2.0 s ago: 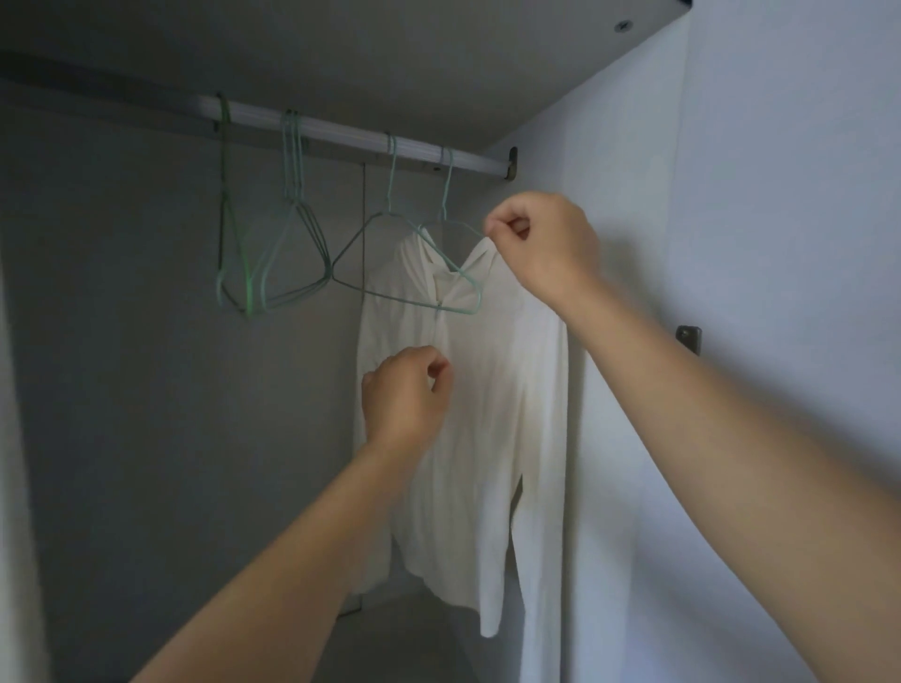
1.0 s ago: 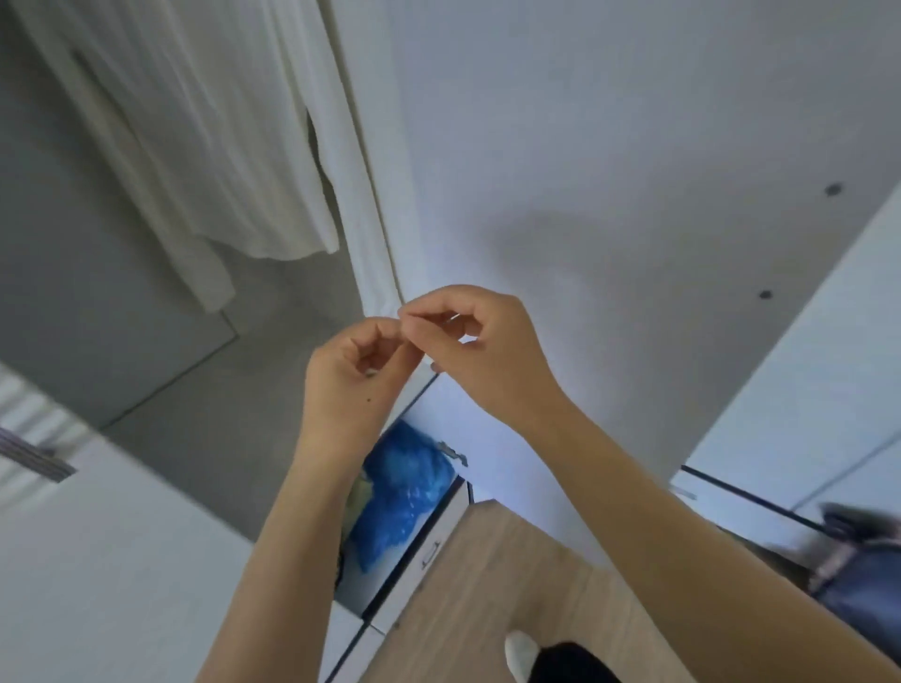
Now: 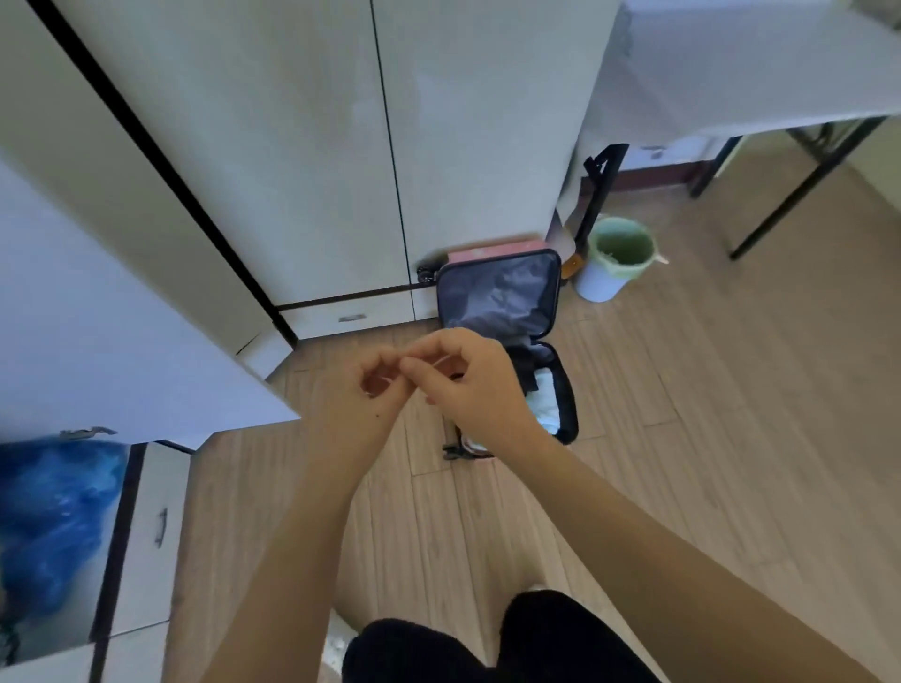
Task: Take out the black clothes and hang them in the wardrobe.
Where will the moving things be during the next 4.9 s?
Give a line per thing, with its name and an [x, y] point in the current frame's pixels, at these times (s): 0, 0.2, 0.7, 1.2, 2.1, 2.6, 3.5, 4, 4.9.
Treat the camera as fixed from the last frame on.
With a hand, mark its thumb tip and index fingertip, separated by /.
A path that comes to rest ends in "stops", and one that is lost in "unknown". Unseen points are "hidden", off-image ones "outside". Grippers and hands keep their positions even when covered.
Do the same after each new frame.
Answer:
black polo shirt: [518, 369] [518, 369] [518, 369] [518, 369] [499, 375] [505, 375] [520, 333] [536, 239] [584, 59]
left hand: [417, 364]/[422, 358] [512, 363]/[518, 359] [530, 347]/[534, 349] [511, 369]/[509, 372] [492, 375]/[491, 373] [490, 362]/[491, 351] [510, 288]/[500, 291] [505, 146]/[490, 149] outside
right hand: [404, 362]/[398, 359] [504, 358]/[502, 360] [530, 342]/[532, 340] [508, 369]/[510, 369] [511, 378]/[506, 373] [513, 358]/[515, 352] [520, 292]/[525, 297] [523, 146]/[519, 145] outside

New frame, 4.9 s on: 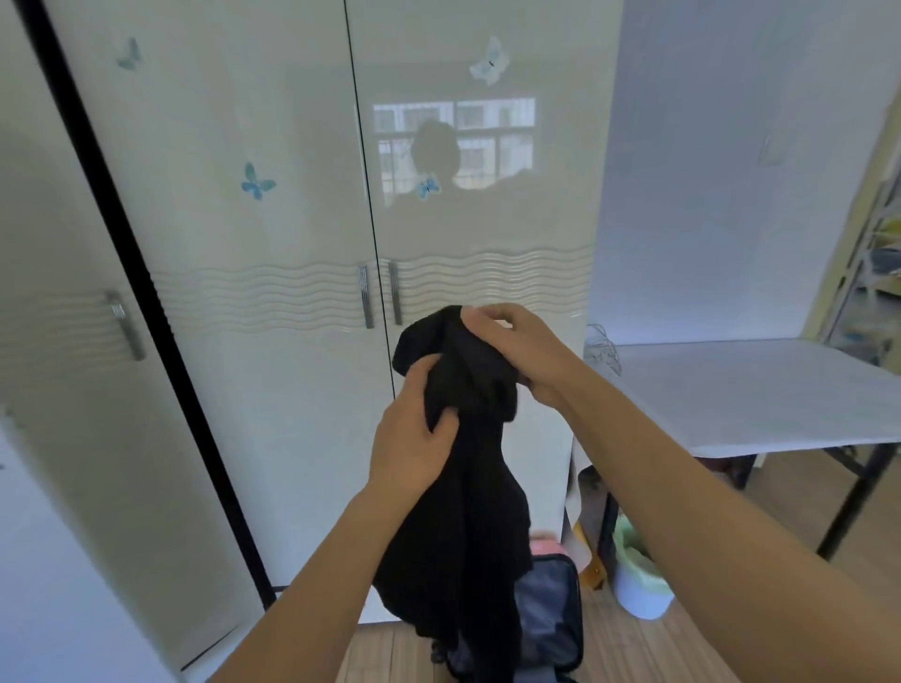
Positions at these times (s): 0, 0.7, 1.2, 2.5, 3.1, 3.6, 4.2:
black polo shirt: [462, 493] [431, 427] [408, 430] [405, 496] [371, 456] [312, 468] [203, 538]
left hand: [452, 400]/[442, 347] [344, 335]/[335, 315] [324, 315]/[323, 307] [401, 409]/[399, 330] [357, 319]/[356, 303] [224, 296]/[224, 319] [66, 292]/[60, 335]
right hand: [459, 307]/[467, 314] [465, 295]/[462, 293] [426, 282]/[432, 271] [391, 306]/[382, 336] [367, 295]/[375, 296] [351, 293]/[348, 301] [226, 274]/[244, 317]

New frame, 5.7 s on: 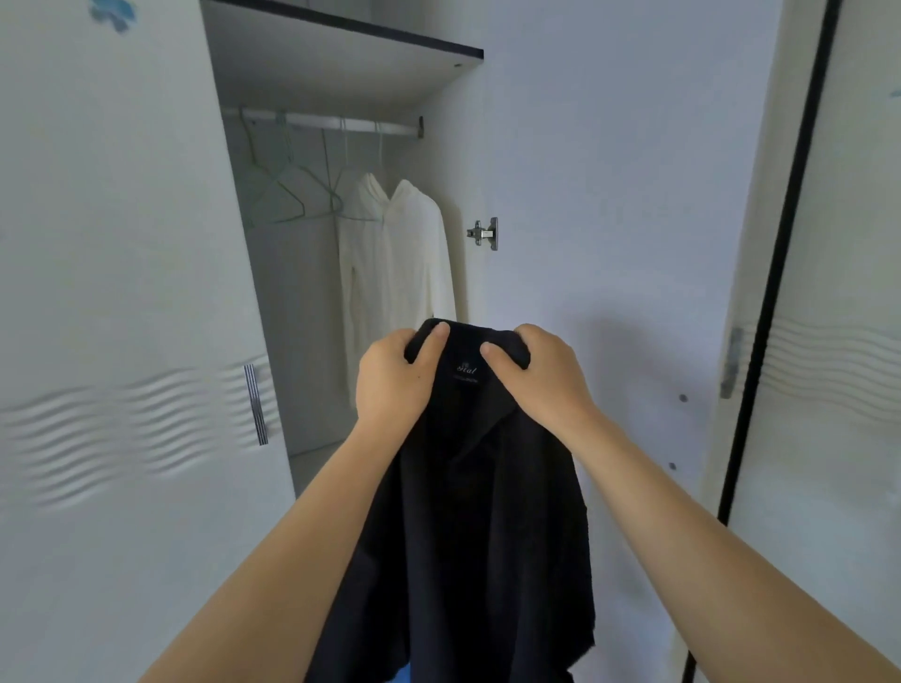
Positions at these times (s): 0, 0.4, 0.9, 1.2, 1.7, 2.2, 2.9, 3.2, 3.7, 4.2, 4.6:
black polo shirt: [472, 514] [417, 437] [410, 367] [402, 352] [376, 320] [365, 305] [363, 301] stops
mint green wire hanger: [349, 193] [349, 193] [349, 193] [349, 193] [349, 193] [349, 189] [355, 190] [359, 185] [358, 174] [361, 165] [357, 163]
left hand: [441, 319]/[426, 366] [391, 284]/[394, 306] [381, 250]/[382, 277] [373, 242]/[371, 268] [348, 221]/[353, 238] [337, 207]/[343, 224] [339, 204]/[344, 222] stops
right hand: [485, 342]/[502, 360] [434, 309]/[450, 324] [405, 283]/[415, 288] [392, 267]/[397, 269] [362, 225]/[365, 233] [365, 175]/[351, 181] [358, 191]/[354, 190] [363, 187]/[359, 184] [361, 171]/[357, 165] [371, 156]/[360, 163] [371, 143]/[362, 151]

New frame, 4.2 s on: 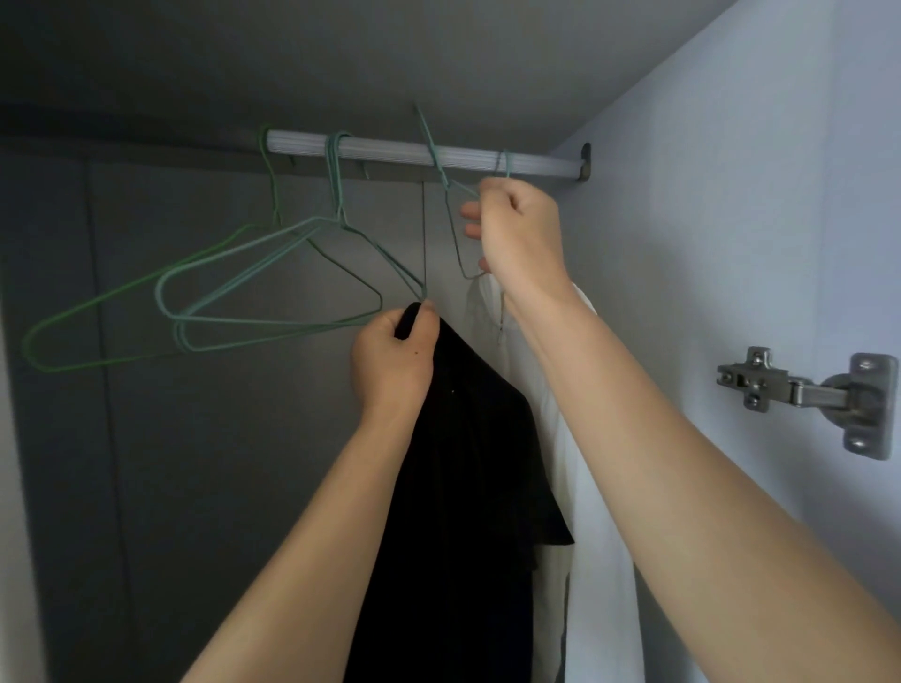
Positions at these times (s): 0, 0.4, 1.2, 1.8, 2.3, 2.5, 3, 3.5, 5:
black polo shirt: [453, 521] [449, 525] [460, 541] [463, 580] [492, 649] outside outside outside hidden
mint green wire hanger: [472, 225] [464, 222] [494, 254] [517, 291] [536, 334] [563, 343] [609, 442] [657, 381] outside
left hand: [424, 298]/[433, 336] [421, 296]/[430, 332] [437, 298]/[437, 341] [459, 306]/[454, 354] [490, 328]/[481, 387] [501, 338]/[485, 405] [548, 374]/[507, 421] [431, 386]/[478, 381] [487, 570]/[448, 562]
right hand: [492, 196]/[468, 213] [497, 163]/[474, 187] [529, 295]/[513, 250] [499, 366]/[499, 357] [540, 388]/[522, 412] [541, 385]/[546, 409] [688, 374]/[625, 455] outside/[774, 482] unknown

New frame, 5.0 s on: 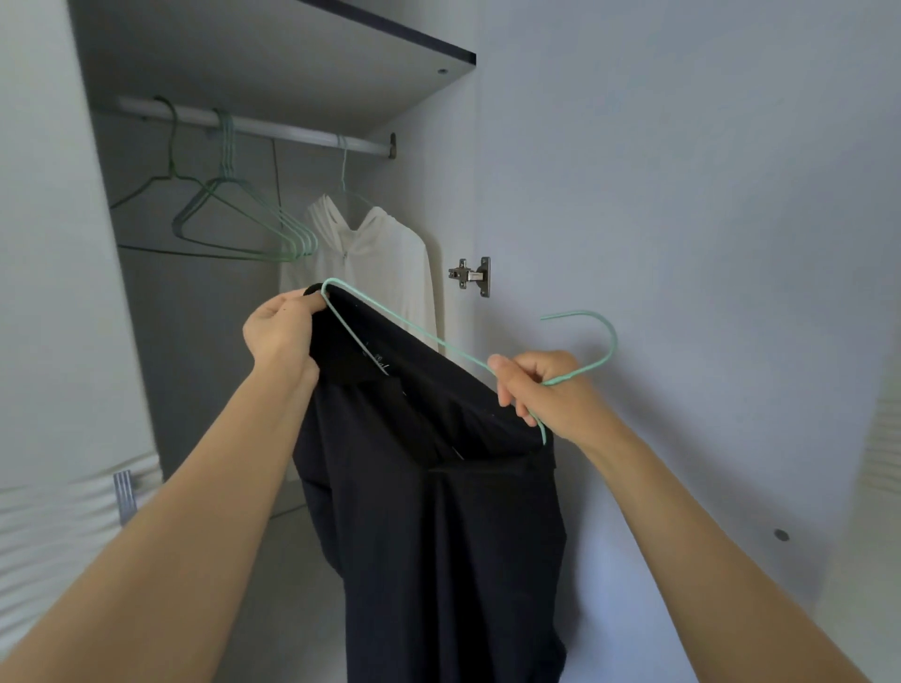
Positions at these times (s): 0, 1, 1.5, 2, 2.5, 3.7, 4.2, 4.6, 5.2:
black polo shirt: [436, 514] [438, 545] [418, 550] [413, 535] [383, 533] [341, 464] [324, 412] [362, 373] [354, 295]
mint green wire hanger: [450, 387] [447, 420] [434, 416] [421, 386] [416, 385] [401, 318] [374, 275] [388, 258] [351, 204]
left hand: [330, 298]/[319, 289] [404, 360]/[408, 360] [389, 379]/[407, 364] [365, 342]/[373, 340] [366, 343]/[374, 337] [336, 310]/[315, 271] [366, 301]/[331, 272] [383, 291]/[356, 266] [349, 259]/[326, 240]
right hand: [492, 355]/[506, 403] [432, 377]/[428, 373] [426, 349]/[420, 352] [468, 390]/[468, 372] [448, 335]/[491, 357] [466, 288]/[467, 296] [425, 245]/[424, 250] [430, 227]/[427, 225] [386, 181]/[373, 176]

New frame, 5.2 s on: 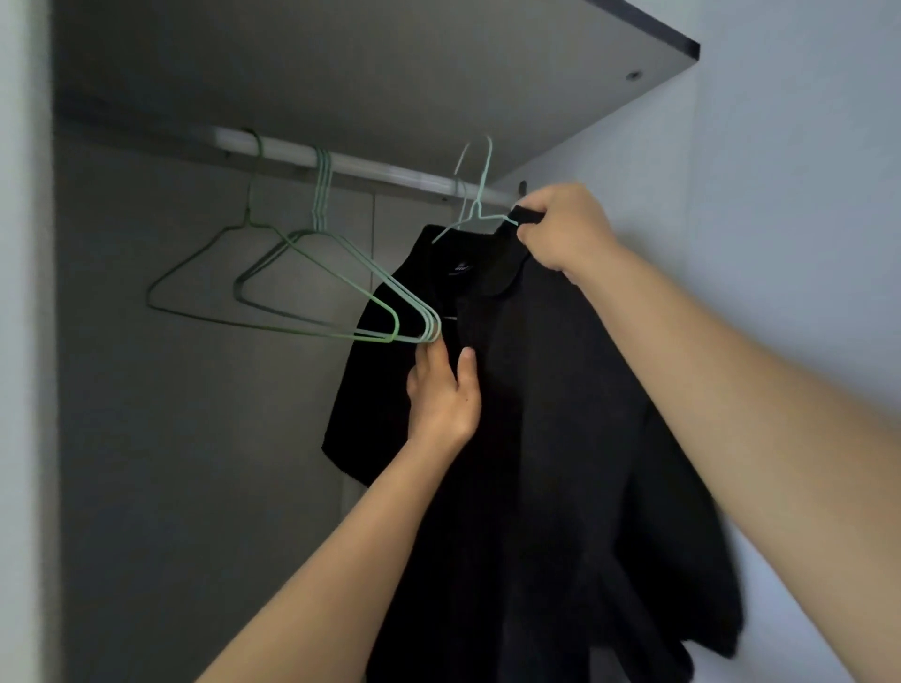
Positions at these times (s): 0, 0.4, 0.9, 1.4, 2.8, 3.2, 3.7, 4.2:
black polo shirt: [521, 458] [470, 392] [466, 394] [454, 424] [454, 424] [454, 424] [449, 442] [424, 456]
mint green wire hanger: [474, 265] [446, 247] [428, 270] [425, 285] [425, 285] [425, 285] [421, 288] [394, 285]
left hand: [465, 345]/[431, 315] [446, 350]/[421, 320] [442, 372]/[417, 344] [441, 377]/[434, 373] [421, 398]/[406, 384] [410, 393]/[385, 374] [439, 386]/[396, 356] [405, 381]/[359, 353]
right hand: [533, 231]/[512, 225] [494, 217]/[474, 187] [472, 244]/[455, 222] [453, 321]/[438, 285] [449, 425]/[440, 411] [506, 344]/[508, 295] [500, 310]/[494, 301] [458, 303]/[440, 311]

